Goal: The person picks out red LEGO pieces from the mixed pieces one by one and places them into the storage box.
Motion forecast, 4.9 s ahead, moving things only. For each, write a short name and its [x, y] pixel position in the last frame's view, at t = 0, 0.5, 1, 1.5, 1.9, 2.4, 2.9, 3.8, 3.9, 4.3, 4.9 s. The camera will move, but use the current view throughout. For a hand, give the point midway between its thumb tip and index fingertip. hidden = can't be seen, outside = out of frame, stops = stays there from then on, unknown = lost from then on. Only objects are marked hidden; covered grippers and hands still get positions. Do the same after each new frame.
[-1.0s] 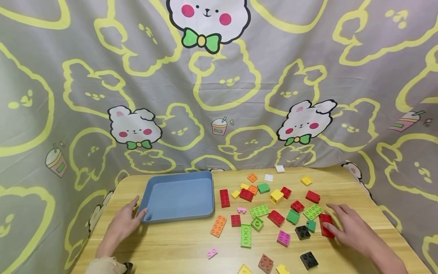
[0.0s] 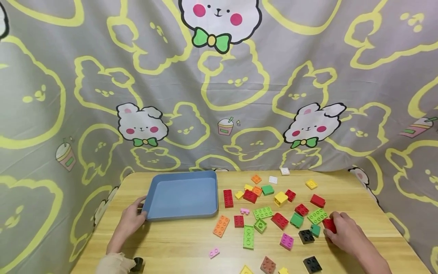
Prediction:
long red LEGO brick: [330, 226] [332, 224] [328, 218] [308, 207] [282, 191] [255, 183] [236, 179] [195, 183] [191, 184] [183, 196] [179, 207]
right hand: [330, 227] [332, 225] [328, 218] [305, 206] [280, 190] [254, 182] [235, 178] [194, 183] [190, 186] [181, 198] [176, 210]

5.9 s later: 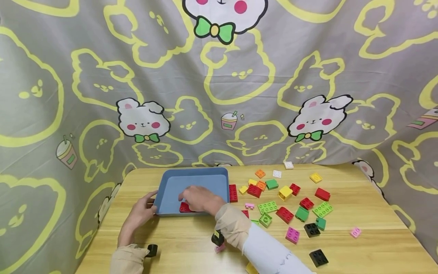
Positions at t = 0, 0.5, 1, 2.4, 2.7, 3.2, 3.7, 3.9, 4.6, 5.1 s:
long red LEGO brick: [233, 193] [233, 193] [233, 193] [232, 193] [231, 192] [232, 191] [235, 189] [234, 187] [215, 185] [201, 188]
right hand: [182, 204] [197, 187] [221, 179] [230, 193] [229, 194] [229, 194] [231, 188] [230, 188] [212, 188] [197, 189]

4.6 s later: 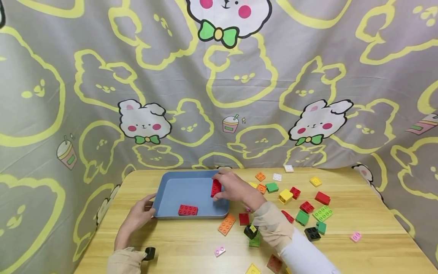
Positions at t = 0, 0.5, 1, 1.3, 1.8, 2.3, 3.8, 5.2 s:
long red LEGO brick: [216, 188] [202, 190] [191, 191] [184, 191] [171, 198] [168, 205] stops
right hand: [212, 191] [198, 192] [187, 193] [179, 194] [166, 202] [166, 210] [200, 200] [240, 218]

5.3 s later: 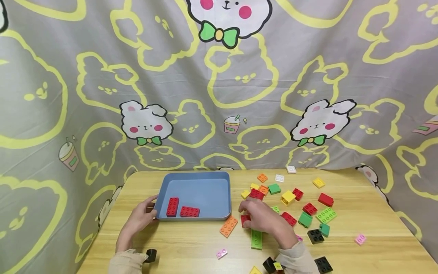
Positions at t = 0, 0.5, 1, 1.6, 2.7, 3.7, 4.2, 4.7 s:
small square red LEGO brick: [245, 221] [245, 220] [245, 219] [244, 212] [210, 194] [188, 195] [186, 201] [188, 201]
right hand: [242, 222] [243, 225] [242, 223] [241, 215] [209, 197] [188, 199] [184, 200] [187, 194]

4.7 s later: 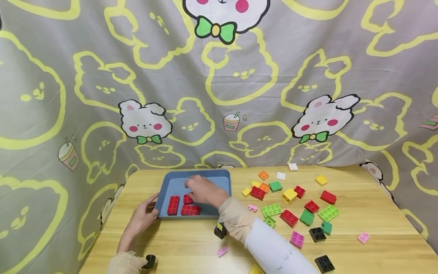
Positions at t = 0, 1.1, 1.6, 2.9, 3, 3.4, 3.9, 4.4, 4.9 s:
medium red LEGO brick: [289, 218] [289, 218] [289, 218] [287, 217] [287, 217] [288, 216] [286, 208] [267, 197] [244, 193]
right hand: [187, 192] [280, 197] [286, 207] [288, 222] [288, 222] [289, 221] [286, 212] [269, 202] [244, 196]

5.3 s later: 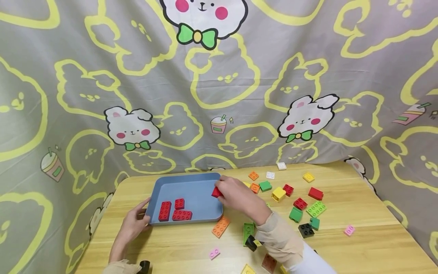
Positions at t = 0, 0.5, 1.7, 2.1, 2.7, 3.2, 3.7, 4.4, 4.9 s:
medium red LEGO brick: [218, 193] [204, 201] [201, 213] stops
right hand: [218, 195] [204, 205] [200, 214] [199, 211] [212, 195] [252, 177] [288, 178] [310, 190] [315, 193]

